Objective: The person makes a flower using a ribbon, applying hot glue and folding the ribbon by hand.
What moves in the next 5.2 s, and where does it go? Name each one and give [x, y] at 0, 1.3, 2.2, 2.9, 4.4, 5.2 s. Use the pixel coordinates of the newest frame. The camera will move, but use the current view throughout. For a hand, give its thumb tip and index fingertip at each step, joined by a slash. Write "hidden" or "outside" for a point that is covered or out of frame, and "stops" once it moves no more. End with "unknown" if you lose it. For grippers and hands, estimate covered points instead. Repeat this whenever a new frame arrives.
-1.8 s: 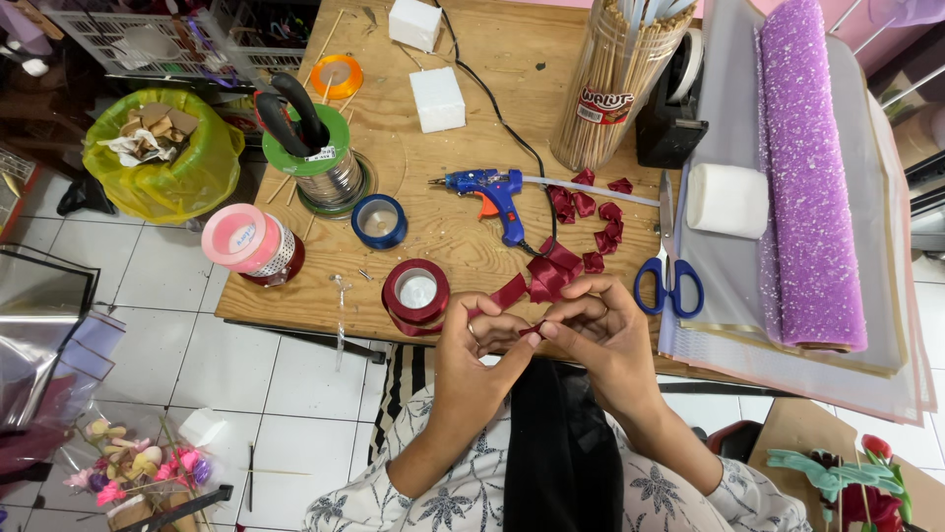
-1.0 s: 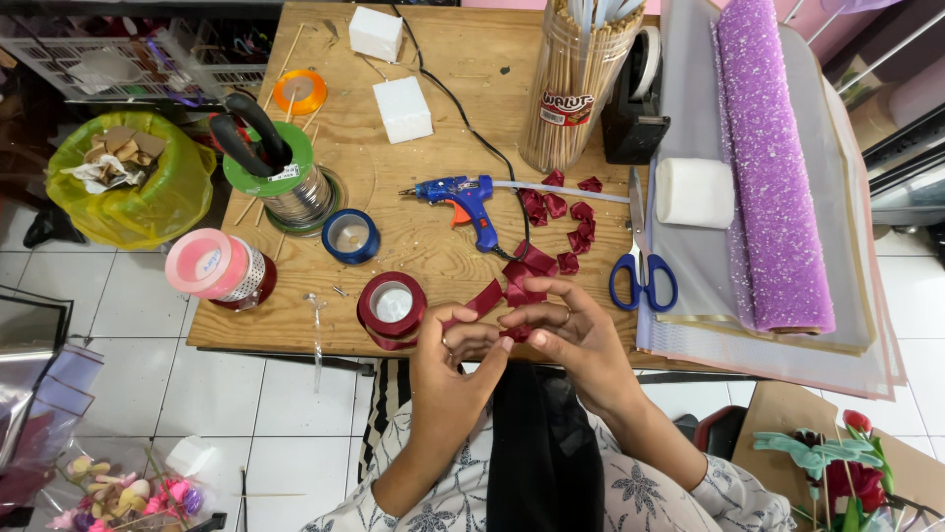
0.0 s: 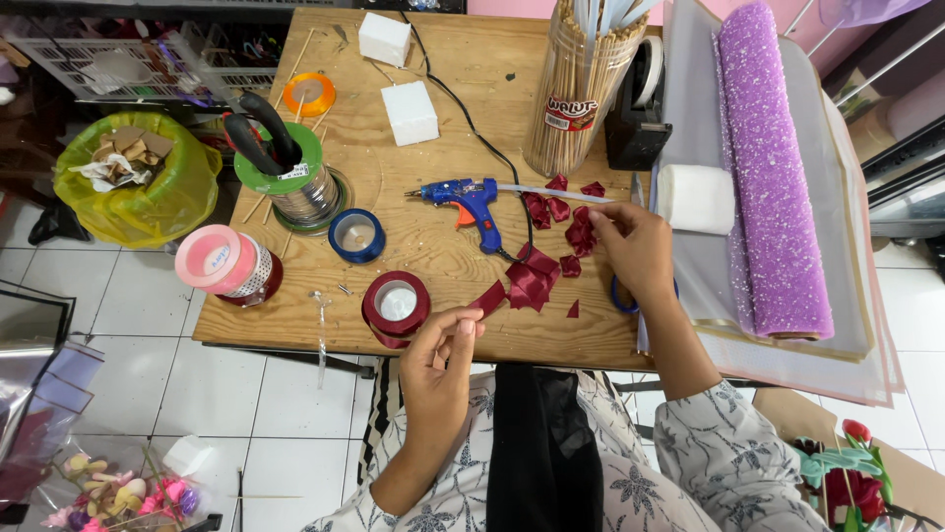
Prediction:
blue hot glue gun: [468, 201] [468, 201] [463, 199] [468, 185] [531, 293] [529, 303]
red ribbon piece: hidden [503, 300] [463, 328] [457, 326] [452, 314] [457, 316]
left hand: [469, 325]/[482, 315] [486, 318]/[485, 308] [457, 322]/[463, 305] [454, 323]/[445, 307] [445, 311]/[434, 296] [452, 313]/[439, 300]
right hand: [594, 214]/[589, 213] [519, 310]/[524, 287] [477, 235]/[490, 215] [474, 215]/[502, 195] [535, 315]/[543, 271] [533, 325]/[542, 272]

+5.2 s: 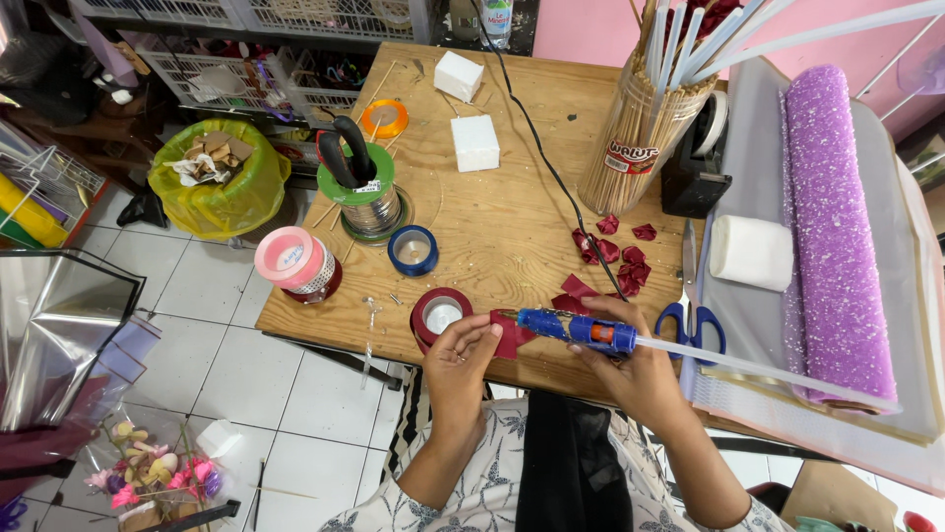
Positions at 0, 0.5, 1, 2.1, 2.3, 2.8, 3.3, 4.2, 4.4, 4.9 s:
blue hot glue gun: [577, 330] [576, 330] [581, 337] [584, 343] [564, 348] [557, 352] [544, 276] [502, 238] stops
red ribbon piece: [503, 334] [505, 335] [488, 319] [481, 314] [483, 315] [482, 317] [480, 322] [532, 339] stops
left hand: [499, 330]/[488, 316] [499, 331]/[491, 321] [484, 321]/[471, 307] [474, 317]/[459, 306] [477, 317]/[460, 306] [477, 318]/[460, 306] [473, 327]/[463, 317] [528, 347]/[520, 328] [529, 345]/[517, 322] [530, 346]/[513, 312]
right hand: [576, 352]/[591, 302] [575, 350]/[589, 302] [578, 357]/[588, 310] [578, 359]/[594, 316] [565, 362]/[577, 320] [560, 362]/[570, 323] [546, 299]/[560, 275] [539, 341]/[541, 329] [538, 339]/[541, 322] [550, 346]/[542, 342]

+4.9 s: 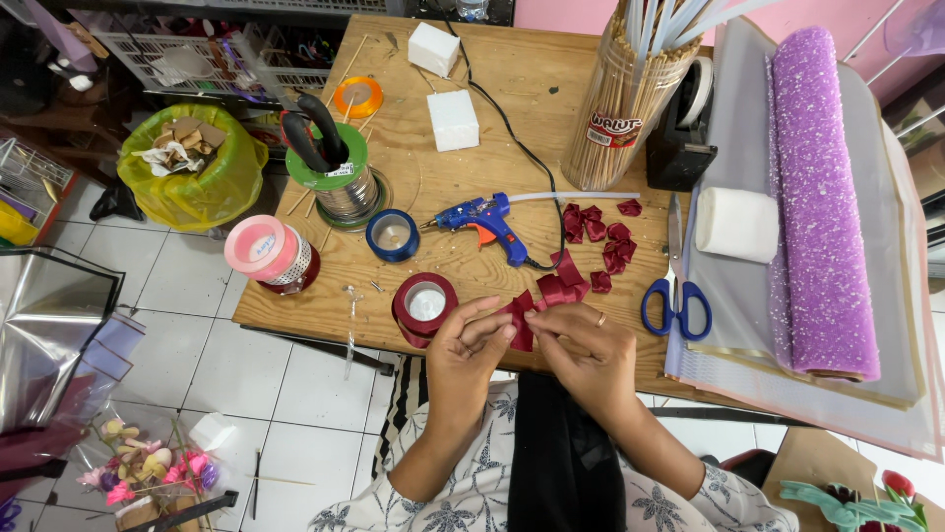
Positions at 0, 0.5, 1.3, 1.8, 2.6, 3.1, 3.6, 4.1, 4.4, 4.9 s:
red ribbon piece: [521, 322] [518, 329] [528, 343] [524, 343] [520, 346] [523, 345] [528, 354] [530, 355] [537, 350] [541, 348]
left hand: [513, 328]/[495, 294] [512, 336]/[495, 294] [523, 341]/[511, 306] [520, 339]/[507, 306] [520, 339]/[499, 297] [521, 340]/[498, 296] [524, 348]/[500, 297] [529, 348]/[502, 296] [474, 321]/[489, 349] [488, 325]/[486, 324]
right hand: [533, 327]/[524, 324] [533, 328]/[519, 323] [537, 332]/[535, 321] [539, 332]/[532, 334] [533, 341]/[524, 329] [531, 337]/[528, 331] [531, 343]/[528, 341] [536, 341]/[533, 337] [544, 333]/[543, 330] [549, 332]/[547, 331]

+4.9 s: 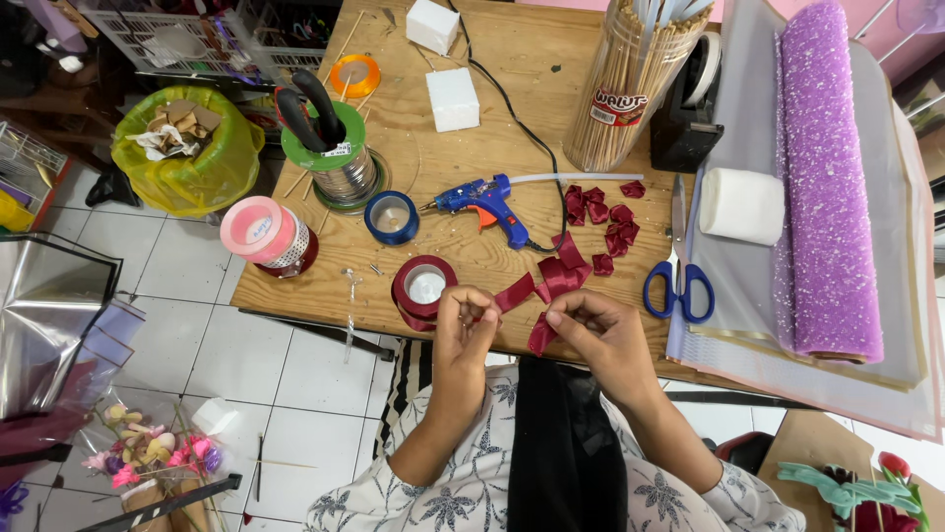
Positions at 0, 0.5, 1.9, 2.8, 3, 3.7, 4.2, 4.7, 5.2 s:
left hand: [488, 310]/[486, 308] [526, 331]/[509, 300] [526, 331]/[512, 285] [537, 346]/[509, 282] [533, 340]/[505, 285] [533, 340]/[507, 288] [548, 355]/[509, 280] [532, 340]/[486, 269] [538, 341]/[501, 274]
right hand: [550, 316]/[548, 315] [538, 331]/[535, 327] [545, 356]/[541, 351] [546, 350]/[550, 343] [545, 349]/[552, 343] [539, 349]/[545, 347] [545, 351]/[555, 343] [572, 322]/[572, 308] [562, 319]/[560, 324]

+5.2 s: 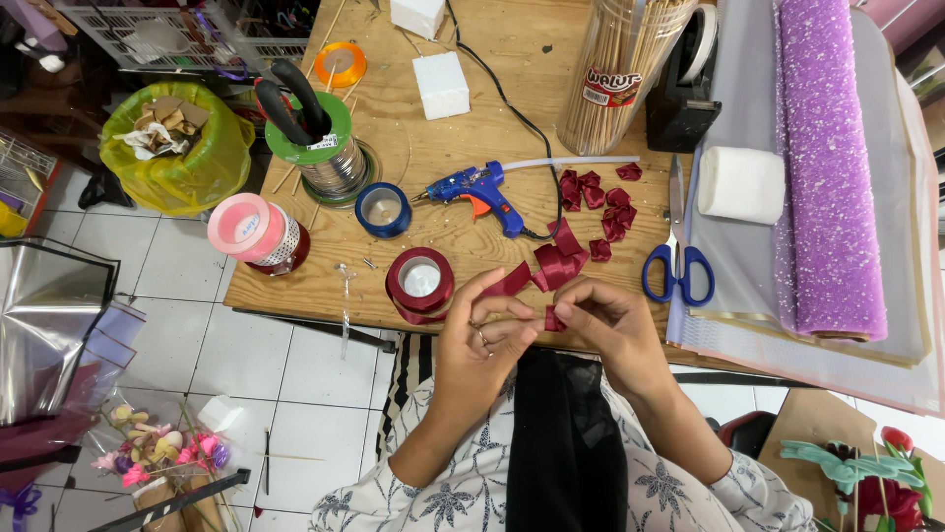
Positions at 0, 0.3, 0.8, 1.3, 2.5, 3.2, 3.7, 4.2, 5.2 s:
red ribbon piece: [554, 318] [566, 302] [560, 304] [560, 305] [564, 315] [591, 278] [620, 225] hidden hidden
left hand: [535, 332]/[496, 265] [427, 297]/[446, 294] [466, 335]/[483, 329] [532, 315]/[534, 293] [228, 294]/[247, 288] [497, 309]/[507, 298] [509, 317]/[517, 339] [551, 326]/[553, 339] [564, 343]/[561, 358]
right hand: [559, 309]/[557, 314] [576, 294]/[572, 298] [568, 303]/[570, 294] [566, 313]/[577, 291] [571, 319]/[574, 297] [593, 282]/[593, 269] [637, 238]/[635, 226] [558, 342]/[554, 330] [591, 319]/[585, 314]

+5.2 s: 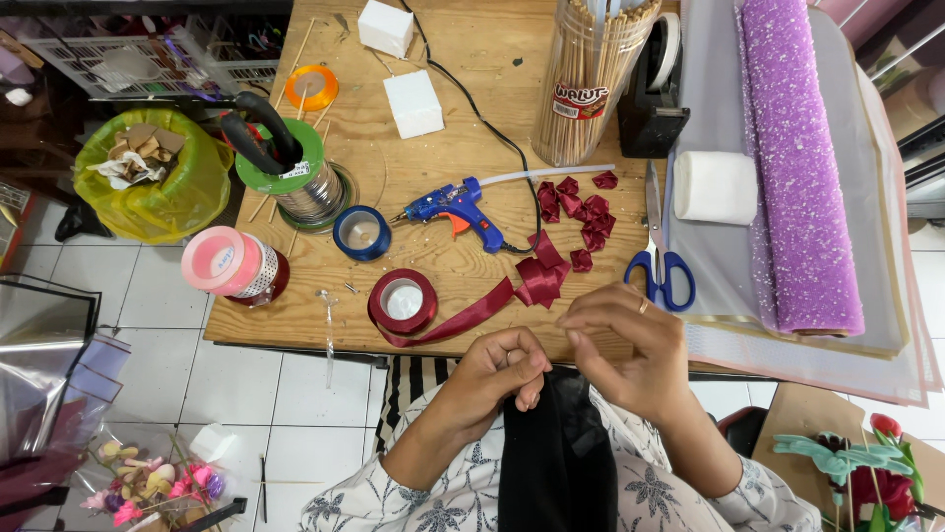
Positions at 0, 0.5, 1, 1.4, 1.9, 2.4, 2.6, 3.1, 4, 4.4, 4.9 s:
red ribbon piece: hidden hidden hidden hidden hidden hidden hidden hidden [535, 292] [528, 288] [492, 302]
left hand: [546, 355]/[544, 370] [545, 355]/[545, 367] [551, 363]/[542, 373] [547, 362]/[547, 365] [552, 375]/[549, 378] [555, 381]/[553, 381] [553, 381]/[549, 383] [553, 385]/[551, 387] [485, 312]/[504, 296] [501, 315]/[499, 296] [487, 312]/[482, 305]
right hand: [568, 332]/[563, 327] [549, 352]/[551, 353] [558, 344]/[564, 345] [568, 357]/[563, 354] [548, 367]/[552, 371] [557, 367]/[562, 373] [557, 374]/[557, 368] [556, 359]/[562, 360] [560, 297]/[558, 290] [535, 298]/[538, 286] [508, 322]/[498, 289]

